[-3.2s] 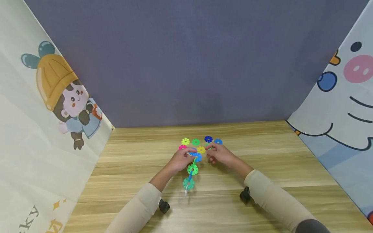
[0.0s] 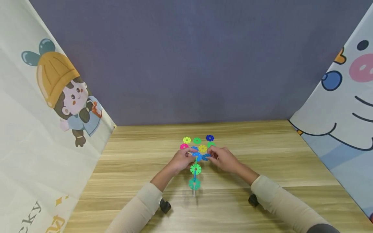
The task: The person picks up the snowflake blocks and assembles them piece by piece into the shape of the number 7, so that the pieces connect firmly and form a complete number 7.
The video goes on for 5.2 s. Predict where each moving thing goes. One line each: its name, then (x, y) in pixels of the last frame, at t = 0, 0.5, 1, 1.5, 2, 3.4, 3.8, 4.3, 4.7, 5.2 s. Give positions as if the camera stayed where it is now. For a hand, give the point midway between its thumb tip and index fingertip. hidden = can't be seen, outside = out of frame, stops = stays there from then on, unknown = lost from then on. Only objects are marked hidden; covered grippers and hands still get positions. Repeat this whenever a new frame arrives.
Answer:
green snowflake block: (210, 145) (210, 145) (210, 145) (210, 145) hidden (210, 145) (212, 144) (212, 148) (210, 153) (208, 154)
right hand: (209, 159) (207, 158) (205, 157) (205, 157) (208, 155) (213, 145) (215, 146) (215, 146) (214, 153) (211, 154)

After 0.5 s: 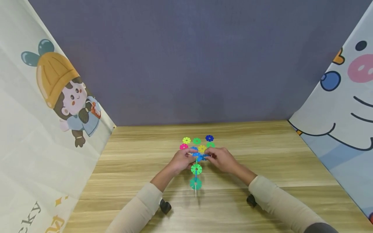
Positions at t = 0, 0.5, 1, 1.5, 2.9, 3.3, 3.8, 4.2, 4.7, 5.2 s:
green snowflake block: (210, 145) (210, 145) (210, 145) hidden (210, 145) (211, 144) (212, 148) (210, 153) (207, 154) (208, 159)
right hand: (206, 158) (205, 158) (204, 157) (208, 155) (212, 146) (214, 146) (214, 146) (213, 153) (211, 154) (212, 159)

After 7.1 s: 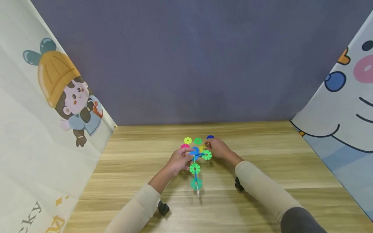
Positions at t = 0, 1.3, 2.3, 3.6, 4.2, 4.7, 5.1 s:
green snowflake block: (207, 155) (205, 151) (203, 148) (206, 148) (205, 148) (202, 154) (202, 155)
golden yellow snowflake block: (203, 149) (208, 143) (212, 145) (212, 144) (211, 144) (208, 150) (208, 151)
right hand: (206, 147) (210, 145) (215, 147) (213, 147) (212, 148) (209, 154) (209, 156)

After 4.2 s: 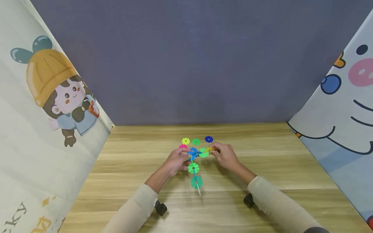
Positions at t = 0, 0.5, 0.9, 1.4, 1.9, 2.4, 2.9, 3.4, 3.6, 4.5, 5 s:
chain of connected snowflake blocks: (194, 168) (191, 175) (188, 173) (185, 176) (183, 177) (181, 178) stops
light blue snowflake block: (198, 153) (195, 160) (195, 159) hidden hidden hidden hidden hidden hidden hidden hidden
green snowflake block: (204, 153) (201, 159) (201, 160) (199, 163) (197, 164) (195, 165) stops
golden yellow snowflake block: (210, 149) (207, 155) (207, 156) (205, 159) (204, 160) (201, 162) stops
dark blue snowflake block: (209, 139) (209, 139) (209, 139) (209, 139) (209, 139) (209, 139) (209, 139) (209, 139) (208, 142) (210, 141) (209, 148)
left hand: (193, 154) (190, 159) (192, 157) (201, 162) (203, 165) (200, 167) stops
right hand: (211, 153) (208, 159) (208, 161) (206, 163) (204, 165) (206, 166) (210, 155) (211, 143) (210, 141) (213, 142) (213, 146)

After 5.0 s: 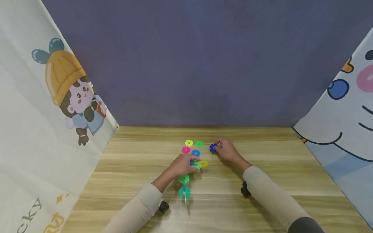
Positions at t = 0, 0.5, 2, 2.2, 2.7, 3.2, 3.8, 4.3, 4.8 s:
chain of connected snowflake blocks: (184, 179) (185, 177) (187, 176) (182, 182) (178, 181) (179, 176) (175, 179) stops
golden yellow snowflake block: (203, 164) (202, 161) (205, 159) (202, 165) (197, 163) (198, 158) (192, 160) stops
dark blue snowflake block: (213, 148) (212, 156) (212, 159) (207, 166) (202, 166) (203, 159) (198, 160) stops
left hand: (203, 168) (202, 165) (205, 165) (201, 169) (197, 169) (201, 161) (195, 162) stops
right hand: (216, 147) (213, 156) (213, 160) (210, 165) (205, 165) (205, 159) (202, 156) (198, 152) (195, 151)

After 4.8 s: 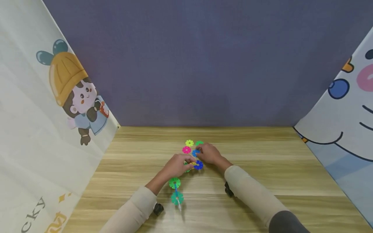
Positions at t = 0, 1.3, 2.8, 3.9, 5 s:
light blue snowflake block: (196, 153) (204, 157) (207, 158) (205, 156) (202, 161)
right hand: (198, 153) (206, 158) (209, 162) (206, 160) (205, 146)

